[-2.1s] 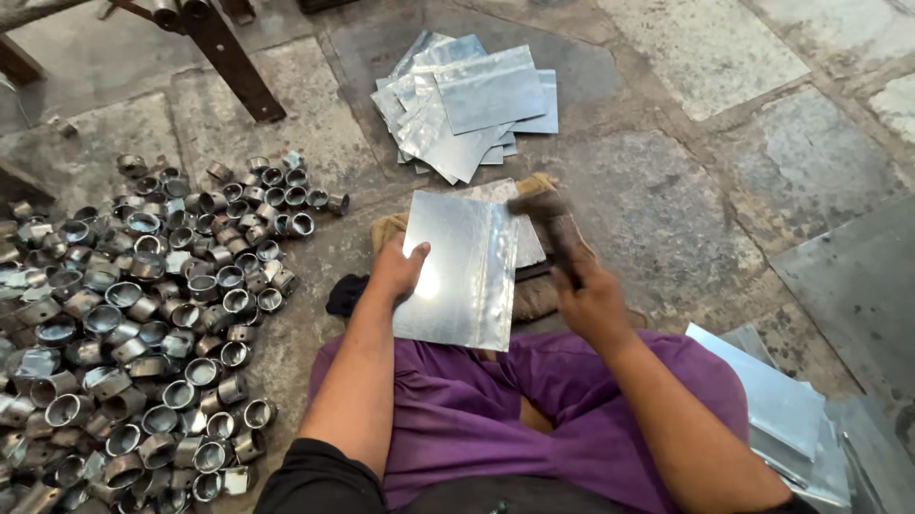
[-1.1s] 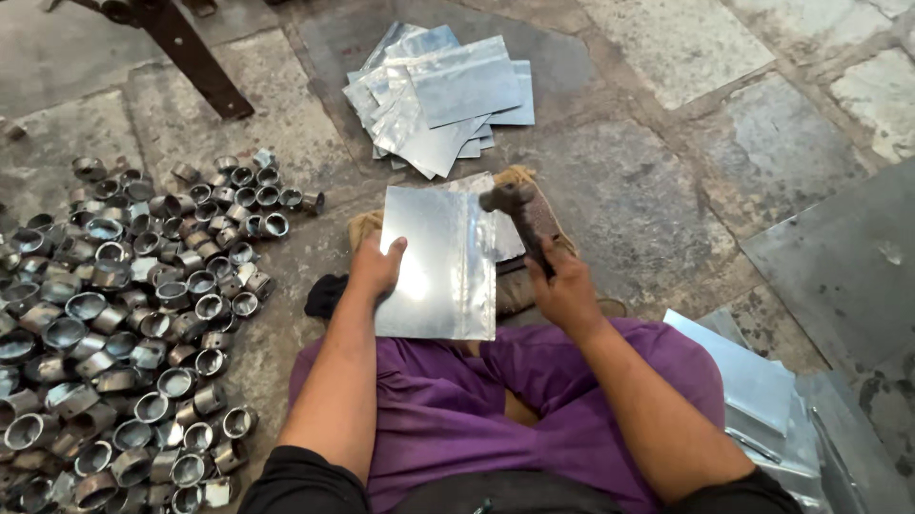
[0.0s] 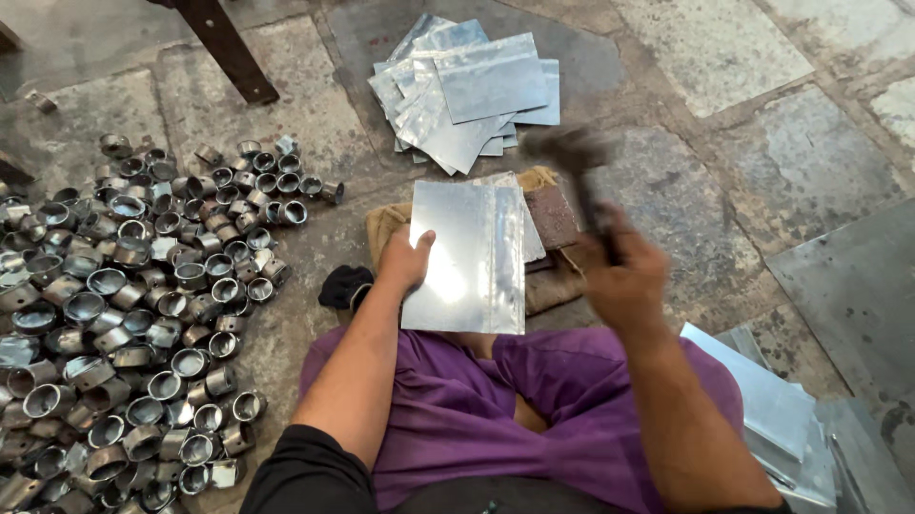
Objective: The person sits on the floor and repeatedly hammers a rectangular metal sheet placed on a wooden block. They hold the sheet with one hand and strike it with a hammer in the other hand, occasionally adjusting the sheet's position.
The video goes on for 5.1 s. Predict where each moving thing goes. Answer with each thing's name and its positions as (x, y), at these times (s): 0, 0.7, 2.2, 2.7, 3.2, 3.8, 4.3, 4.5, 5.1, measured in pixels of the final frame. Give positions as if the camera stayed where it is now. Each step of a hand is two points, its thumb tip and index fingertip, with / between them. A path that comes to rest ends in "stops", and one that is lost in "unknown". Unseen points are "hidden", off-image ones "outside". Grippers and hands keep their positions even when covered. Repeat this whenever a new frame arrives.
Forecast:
hammer: (582, 186) (604, 159) (600, 210) (586, 239) (587, 231) (551, 245) (557, 239) (545, 219) (565, 228)
rectangular metal sheet: (466, 257) (469, 260) (470, 254) (467, 254) (467, 251) (467, 248) (460, 243) (455, 243) (449, 238)
left hand: (431, 233)/(421, 227) (435, 234)/(422, 234) (432, 229)/(420, 232) (429, 229)/(417, 234) (428, 227)/(415, 232) (427, 225)/(417, 231) (418, 221)/(411, 226) (413, 221)/(404, 224) (405, 220)/(400, 222)
right hand: (585, 237)/(597, 209) (582, 221)/(600, 192) (569, 255)/(583, 227) (559, 273)/(575, 244) (564, 268)/(579, 239) (556, 275)/(563, 245) (558, 277)/(569, 247) (550, 270)/(562, 243) (565, 282)/(579, 251)

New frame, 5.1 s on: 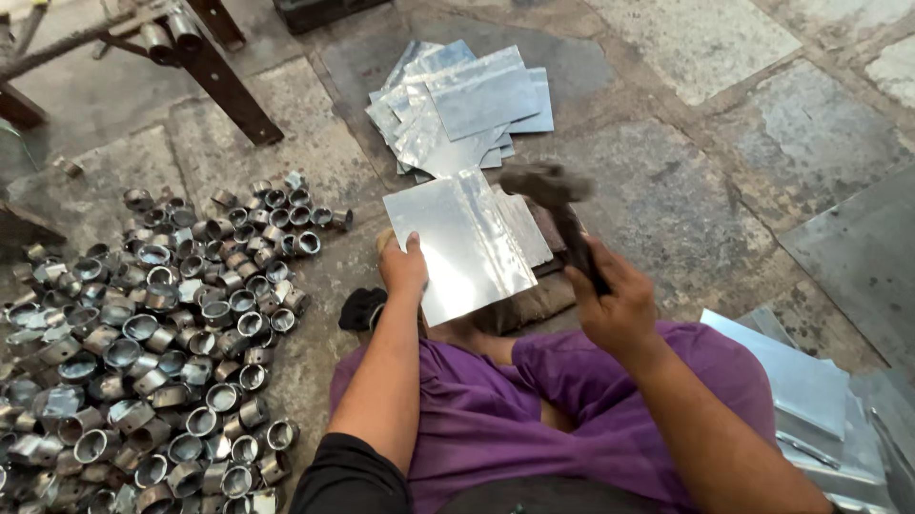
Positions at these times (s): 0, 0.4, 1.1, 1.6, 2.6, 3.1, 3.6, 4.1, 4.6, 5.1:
hammer: (566, 224) (536, 250) (536, 264) (562, 258) (577, 262) (851, 217) (551, 173) (517, 213) (598, 239) (594, 238)
rectangular metal sheet: (457, 247) (453, 248) (444, 238) (444, 238) (440, 226) (463, 269) (470, 270) (470, 268) (456, 203) (477, 238)
left hand: (413, 234)/(409, 237) (407, 233)/(400, 234) (408, 232)/(397, 231) (409, 233)/(399, 231) (407, 238)/(411, 230) (433, 257)/(420, 253) (438, 259)/(422, 255) (438, 255)/(421, 252) (420, 223)/(417, 213) (413, 248)/(400, 235)
right hand: (572, 276)/(582, 244) (555, 291)/(556, 260) (557, 301)/(561, 271) (582, 292)/(587, 267) (576, 281)/(576, 284) (699, 239)/(734, 218) (558, 248)/(567, 215) (542, 254)/(545, 232) (596, 263)/(596, 270) (591, 262)/(589, 263)

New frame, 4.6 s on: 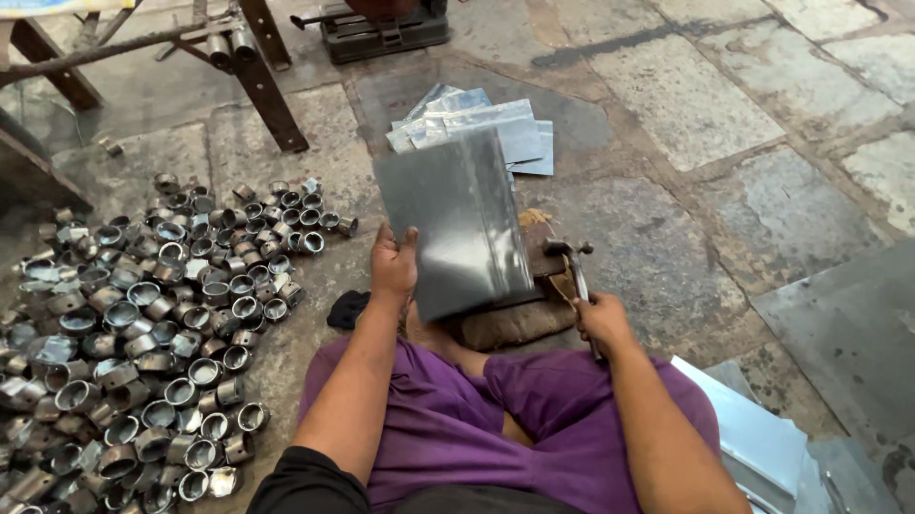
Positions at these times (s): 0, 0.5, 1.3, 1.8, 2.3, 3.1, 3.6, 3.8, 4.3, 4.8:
hammer: (579, 278) (576, 276) (591, 228) (540, 241) (551, 250) (575, 207) (559, 225) (620, 242) (590, 255) (532, 302)
rectangular metal sheet: (453, 223) (467, 259) (456, 258) (456, 254) (456, 250) (452, 248) (447, 245) (447, 246) (444, 245) (440, 244)
left hand: (417, 235)/(415, 225) (406, 259)/(397, 246) (434, 263)/(405, 267) (432, 258)/(409, 263) (432, 255)/(410, 261) (427, 253)/(408, 258) (422, 252)/(402, 255) stops
right hand: (575, 300)/(574, 307) (570, 299)/(569, 299) (569, 274)/(577, 259) (546, 295)/(551, 268) (556, 302)/(560, 279) (577, 290)/(598, 256) (575, 303)/(591, 270) (586, 309)/(604, 278) (578, 320)/(590, 296) (553, 347)/(559, 325)

